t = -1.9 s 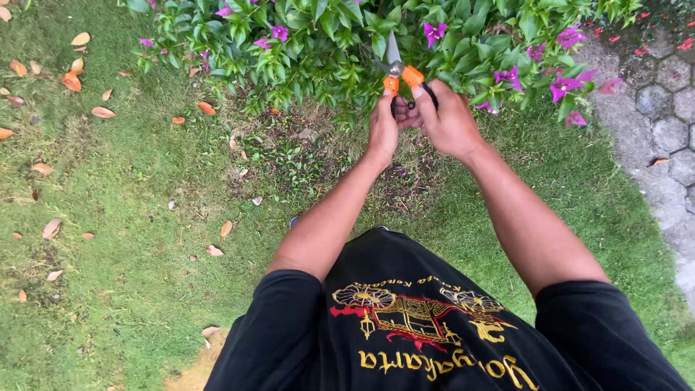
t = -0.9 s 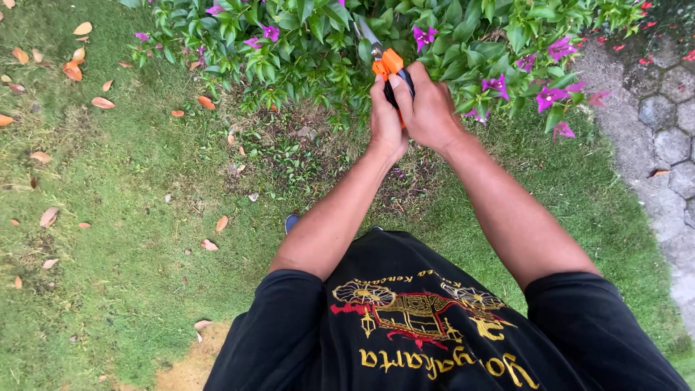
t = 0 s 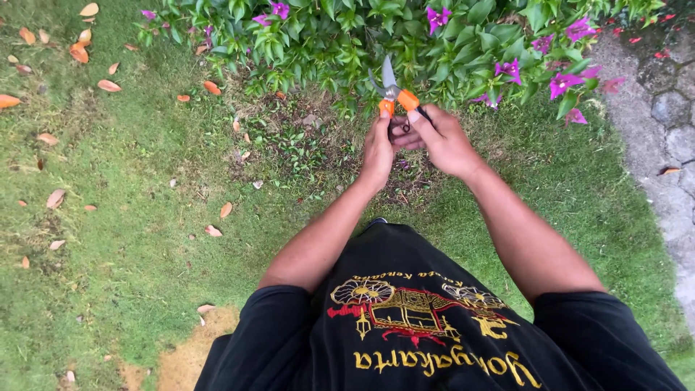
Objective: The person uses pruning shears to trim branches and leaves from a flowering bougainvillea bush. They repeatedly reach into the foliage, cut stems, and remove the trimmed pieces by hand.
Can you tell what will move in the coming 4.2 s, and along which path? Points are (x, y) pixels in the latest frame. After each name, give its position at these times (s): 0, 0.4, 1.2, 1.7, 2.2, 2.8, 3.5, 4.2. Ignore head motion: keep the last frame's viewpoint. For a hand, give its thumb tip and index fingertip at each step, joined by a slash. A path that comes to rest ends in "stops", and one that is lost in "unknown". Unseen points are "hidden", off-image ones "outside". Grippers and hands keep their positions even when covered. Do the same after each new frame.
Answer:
orange and black pruning shears: (399, 104) (401, 110) (369, 107) (355, 88) (318, 90) (317, 89) (310, 79) (307, 82)
left hand: (384, 109)/(406, 122) (383, 118)/(397, 129) (356, 115)/(369, 125) (347, 100)/(366, 106) (314, 102)/(338, 105) (312, 100)/(338, 105) (307, 83)/(336, 91) (302, 80)/(333, 86)
right hand: (410, 113)/(403, 123) (425, 114)/(410, 128) (387, 109)/(363, 122) (361, 88)/(358, 102) (318, 97)/(326, 110) (314, 96)/(323, 105) (313, 85)/(321, 102) (316, 92)/(321, 103)

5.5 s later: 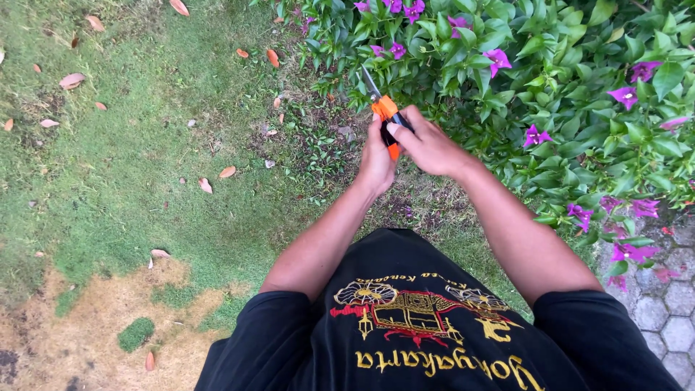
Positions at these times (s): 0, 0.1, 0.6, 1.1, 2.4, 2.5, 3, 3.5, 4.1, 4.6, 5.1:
orange and black pruning shears: (386, 111) (389, 110) (392, 94) (393, 86) (401, 105) (403, 104) (388, 90) (386, 90) (399, 103) (387, 89) (387, 88)
left hand: (377, 110)/(403, 115) (378, 112)/(406, 121) (384, 99)/(404, 113) (387, 93)/(404, 110) (392, 109)/(413, 119) (394, 108)/(415, 117) (381, 90)/(404, 102) (382, 90)/(404, 100) (398, 102)/(419, 109) (380, 88)/(403, 103) (383, 91)/(405, 102)
right hand: (398, 130)/(399, 128) (396, 128)/(392, 129) (393, 102)/(395, 110) (394, 90)/(395, 105) (404, 116)/(409, 121) (404, 115)/(410, 121) (390, 99)/(402, 109) (387, 100)/(398, 109) (404, 112)/(414, 120) (391, 94)/(397, 107) (390, 103)/(400, 111)

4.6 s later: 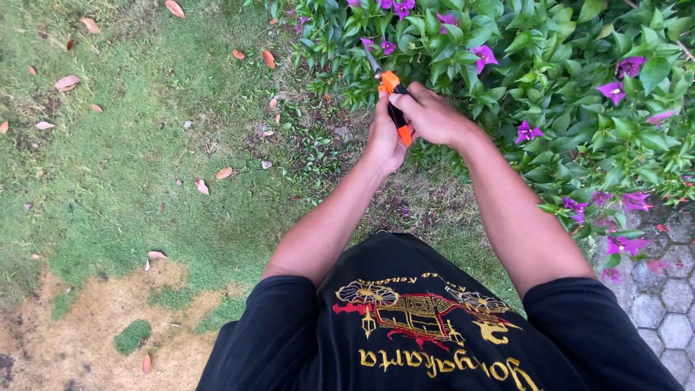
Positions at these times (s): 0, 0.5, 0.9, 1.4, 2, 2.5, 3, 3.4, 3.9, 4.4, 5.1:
orange and black pruning shears: (390, 88) (390, 87) (390, 98) (442, 93) (463, 79) (457, 60) (450, 62) (447, 82) (456, 79) (459, 68) (454, 66)
left hand: (383, 87)/(406, 102) (385, 90)/(408, 101) (384, 106)/(402, 114) (433, 101)/(450, 106) (454, 87)/(464, 102) (449, 70)/(465, 83) (442, 74)/(463, 83) (442, 88)/(459, 102) (443, 86)/(455, 102) (449, 76)/(469, 91) (446, 73)/(463, 88)
right hand: (394, 95)/(400, 107) (393, 103)/(403, 111) (397, 114)/(397, 117) (441, 113)/(433, 114) (463, 95)/(459, 104) (458, 73)/(456, 83) (450, 74)/(455, 85) (448, 98)/(451, 107) (460, 90)/(453, 99) (464, 74)/(455, 88) (458, 73)/(455, 87)

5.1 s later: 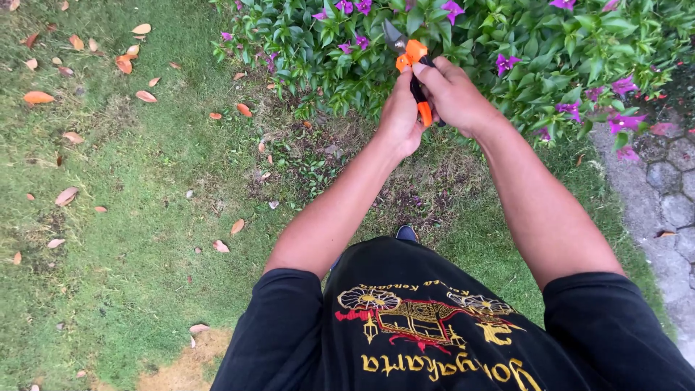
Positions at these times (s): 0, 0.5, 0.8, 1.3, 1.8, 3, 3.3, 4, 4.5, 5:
orange and black pruning shears: (412, 60) (415, 97) (441, 118) (518, 114) (547, 88) (607, 93) (571, 92) (572, 70) (566, 67) (557, 84)
left hand: (407, 67)/(428, 78) (400, 103)/(418, 117) (423, 122)/(435, 138) (516, 125)/(517, 141) (555, 102)/(551, 121) (595, 103)/(580, 103) (539, 97)/(537, 99) (549, 76)/(547, 77) (541, 73)/(541, 71) (544, 97)/(542, 89)
right hand: (416, 68)/(418, 81) (419, 108)/(409, 118) (448, 139)/(423, 144) (534, 142)/(488, 140) (556, 113)/(514, 120) (624, 114)/(569, 119) (600, 112)/(570, 118) (584, 94)/(561, 105) (573, 93)/(550, 104) (556, 111)/(534, 115)

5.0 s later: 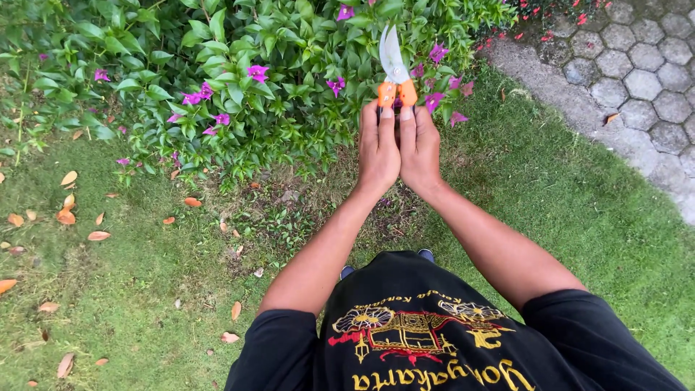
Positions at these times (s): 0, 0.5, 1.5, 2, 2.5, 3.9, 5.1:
orange and black pruning shears: (396, 92) (402, 94) (443, 46) (443, 44) (435, 49) (456, 75) outside
left hand: (384, 112)/(388, 100) (380, 99)/(386, 97) (422, 46)/(429, 42) (422, 52)/(427, 46) (416, 61)/(422, 57) (431, 107)/(430, 90) outside
right hand: (409, 113)/(398, 120) (419, 119)/(403, 129) (452, 72)/(435, 86) (450, 69)/(435, 83) (441, 74)/(432, 90) (492, 87)/(485, 108) outside

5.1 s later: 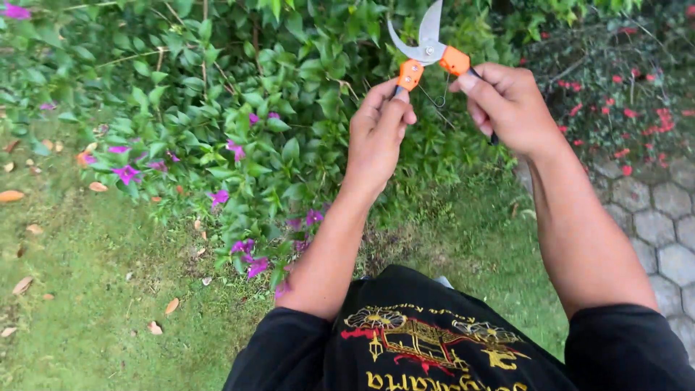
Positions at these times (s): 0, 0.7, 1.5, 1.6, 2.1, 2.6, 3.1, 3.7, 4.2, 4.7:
orange and black pruning shears: (433, 66) outside outside outside outside outside outside outside outside outside
left hand: (404, 95)/(410, 83) (379, 33)/(380, 32) (346, 14)/(358, 23) (346, 16)/(360, 14) (364, 15)/(378, 6) (413, 31)/(410, 25) (376, 24)/(394, 14) (368, 1)/outside (372, 11)/(381, 9) (404, 15)/(399, 4)
right hand: (465, 78)/(453, 94) (431, 11)/(431, 32) outside/(407, 6) outside/(403, 5) outside/(403, 12) (430, 20)/(428, 38) outside/(425, 26) outside/(392, 22) (392, 1)/(371, 22) outside/(379, 13)

